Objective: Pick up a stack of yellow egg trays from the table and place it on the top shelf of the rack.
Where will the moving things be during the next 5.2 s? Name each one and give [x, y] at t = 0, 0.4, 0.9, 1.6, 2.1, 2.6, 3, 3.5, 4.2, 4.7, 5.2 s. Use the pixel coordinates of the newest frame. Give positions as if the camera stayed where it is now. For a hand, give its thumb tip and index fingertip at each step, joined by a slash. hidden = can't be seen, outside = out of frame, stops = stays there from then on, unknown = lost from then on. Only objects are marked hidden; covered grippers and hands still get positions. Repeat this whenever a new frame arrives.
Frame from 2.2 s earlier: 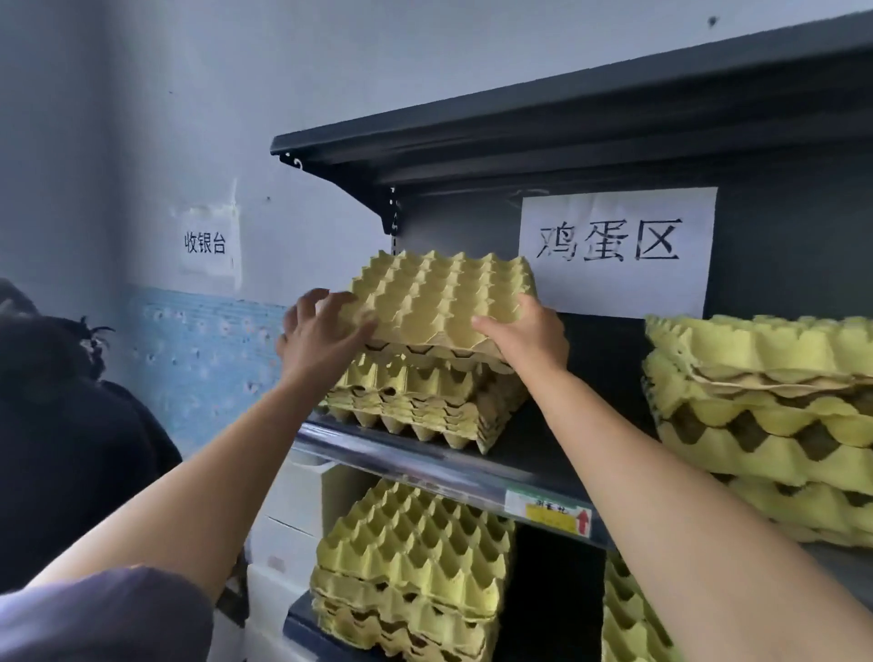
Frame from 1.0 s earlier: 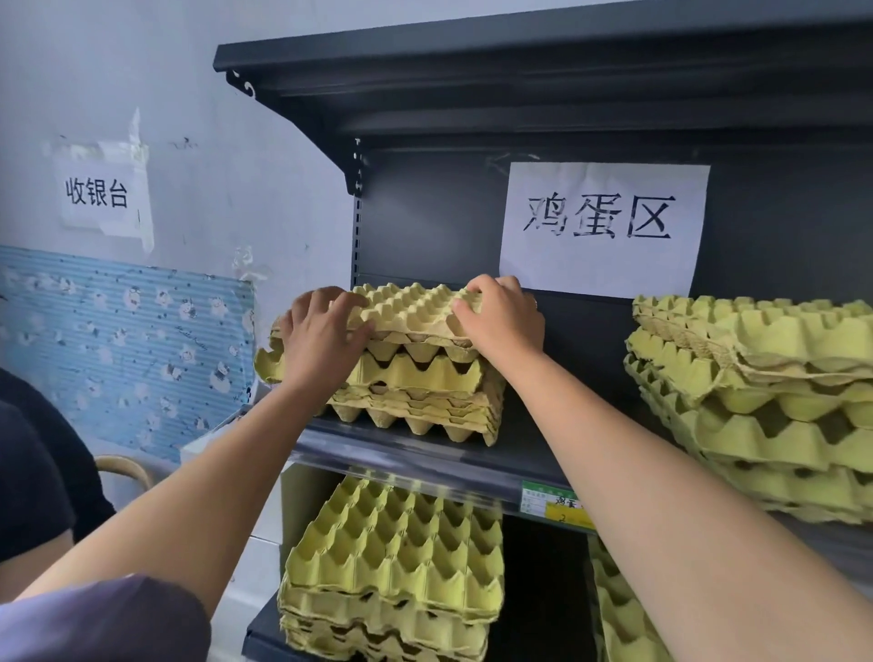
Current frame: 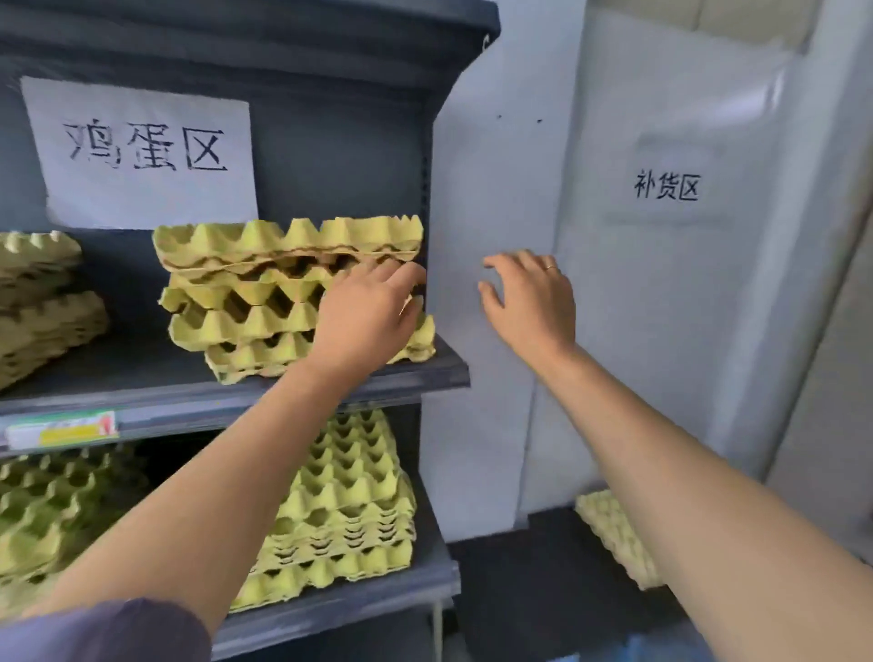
stack of pale yellow egg trays: [621, 532] [621, 532] [621, 532] [621, 532] [621, 532] [642, 541] [642, 535] [655, 466] [672, 397] [619, 384] [490, 418]
left hand: [417, 294]/[415, 282] [598, 364]/[596, 358] [675, 430]/[675, 421] [667, 469]/[664, 464] [645, 512]/[633, 500] [632, 548]/[600, 534] [628, 549]/[600, 526] [636, 474]/[612, 453] [666, 411]/[635, 384] [664, 410]/[603, 382] [523, 498]/[468, 455]
right hand: [486, 282]/[489, 263] [644, 357]/[644, 341] [740, 443]/[732, 431] [736, 474]/[728, 465] [713, 507]/[711, 504] [685, 531]/[691, 528] [691, 523]/[686, 515] [713, 460]/[709, 455] [747, 389]/[744, 384] [702, 369]/[694, 354] [604, 390]/[594, 357]

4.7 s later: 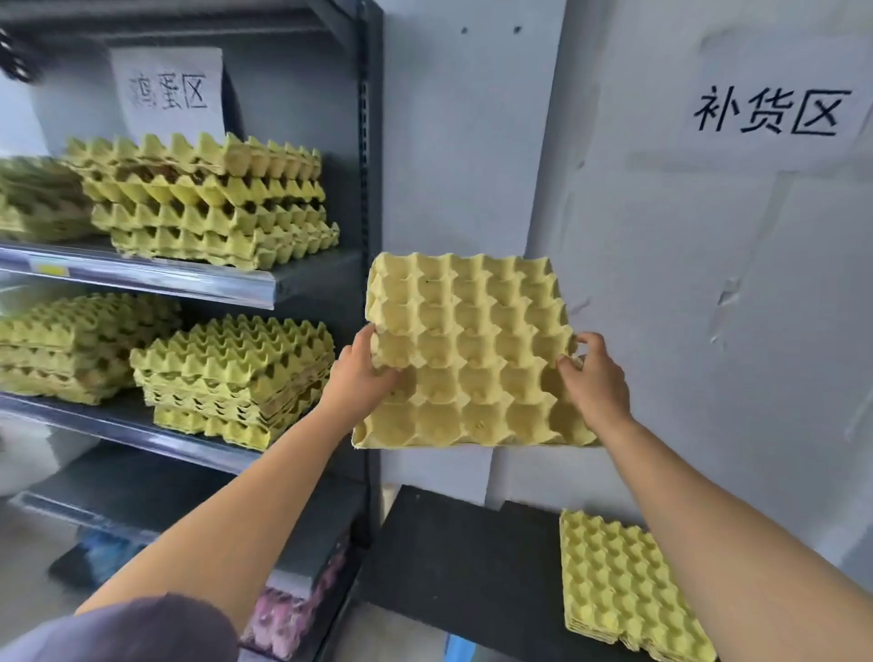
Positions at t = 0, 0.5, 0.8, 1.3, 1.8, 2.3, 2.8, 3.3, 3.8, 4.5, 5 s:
stack of pale yellow egg trays: [471, 349] [182, 318] [18, 330] outside outside outside outside outside outside outside hidden
left hand: [405, 367]/[377, 325] [79, 348]/[52, 302] outside outside outside outside outside outside outside [101, 157]/[116, 141] [379, 286]/[402, 279]
right hand: [561, 354]/[579, 338] [308, 317]/[330, 286] [169, 315]/[190, 277] [71, 308]/[89, 273] [15, 228]/[28, 193] [1, 146]/[19, 122] [2, 112]/[8, 105] outside/[32, 142] outside/[7, 109] [171, 141]/[187, 132] [442, 297]/[458, 287]

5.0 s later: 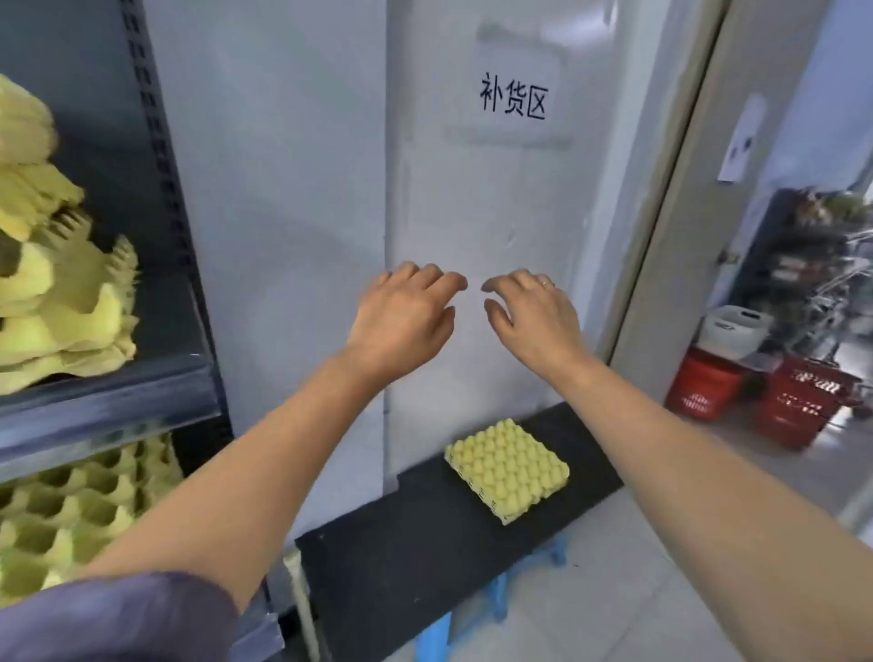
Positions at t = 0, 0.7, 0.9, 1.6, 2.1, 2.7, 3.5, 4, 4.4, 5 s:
left hand: [444, 308]/[452, 292] [538, 369]/[540, 360] [539, 385]/[538, 379] [515, 408]/[509, 402] [504, 470]/[487, 454] [491, 491]/[486, 496] [490, 483]/[479, 482] [492, 487]/[485, 492] [490, 483]/[476, 483] [490, 469]/[489, 469]
right hand: [491, 298]/[486, 283] [593, 372]/[587, 365] [596, 385]/[591, 375] [568, 406]/[563, 402] [558, 452]/[558, 452] [555, 464]/[556, 465] [552, 456]/[555, 454] [556, 460]/[556, 460] [556, 452]/[556, 451] [563, 428]/[560, 430]

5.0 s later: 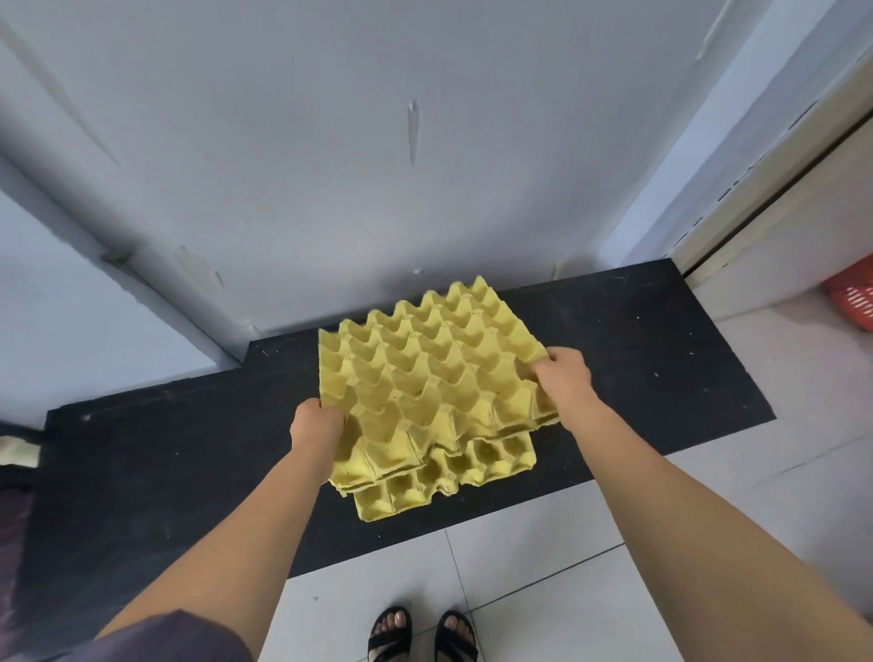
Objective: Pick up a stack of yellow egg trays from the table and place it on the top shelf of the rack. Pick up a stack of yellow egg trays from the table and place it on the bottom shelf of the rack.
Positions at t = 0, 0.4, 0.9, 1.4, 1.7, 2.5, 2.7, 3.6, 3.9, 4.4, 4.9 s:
stack of yellow egg trays: [430, 379] [425, 346] [404, 327] hidden hidden hidden hidden hidden hidden hidden hidden
left hand: [335, 417]/[337, 414] [315, 391]/[324, 377] [187, 379]/[197, 339] unknown
right hand: [540, 368]/[530, 372] [555, 341]/[541, 331] [643, 322]/[598, 319] unknown

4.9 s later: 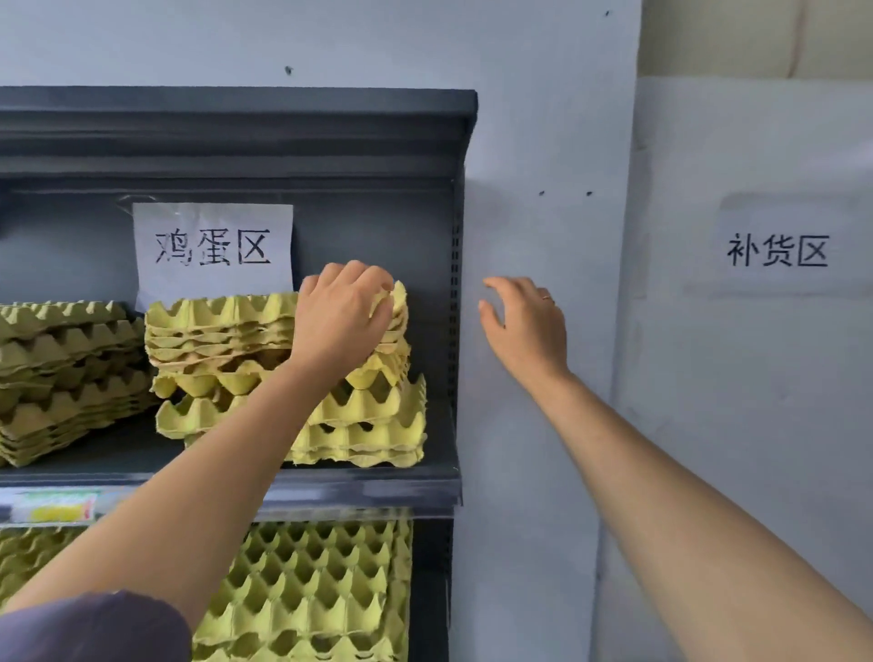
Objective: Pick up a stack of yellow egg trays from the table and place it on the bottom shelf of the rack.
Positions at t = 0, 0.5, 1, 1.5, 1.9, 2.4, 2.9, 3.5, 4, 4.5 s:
stack of yellow egg trays: outside outside outside outside outside outside outside outside outside [832, 542]
left hand: [386, 290]/[386, 281] [699, 459]/[691, 448] [760, 572]/[755, 565] [807, 644]/[802, 640] outside outside outside outside outside [802, 569]/[745, 547]
right hand: [487, 301]/[488, 282] [790, 464]/[771, 444] outside outside outside outside outside outside outside outside

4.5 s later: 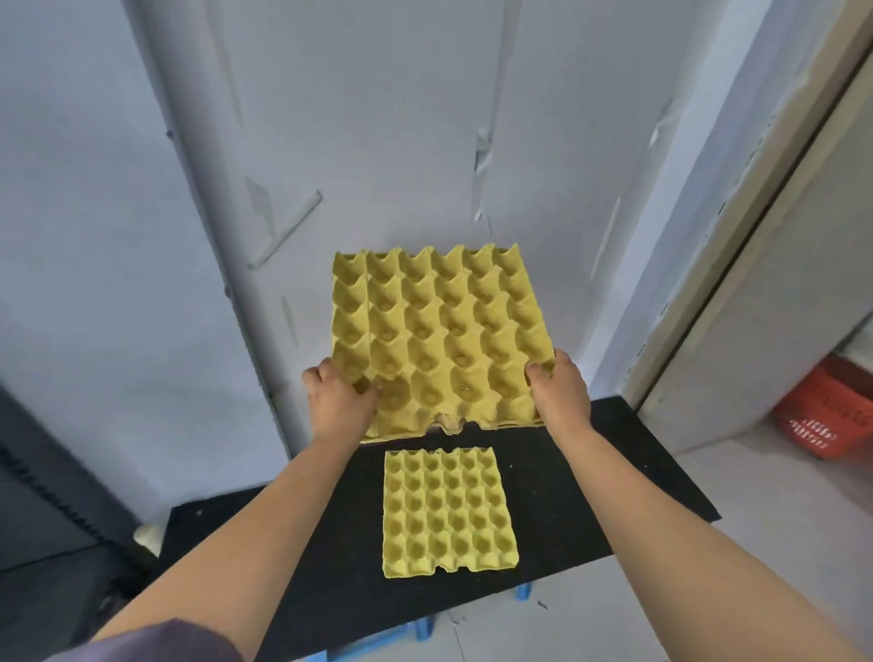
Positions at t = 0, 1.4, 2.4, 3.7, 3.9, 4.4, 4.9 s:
stack of yellow egg trays: [438, 341] outside hidden outside outside outside outside
right hand: [534, 363]/[536, 360] outside unknown

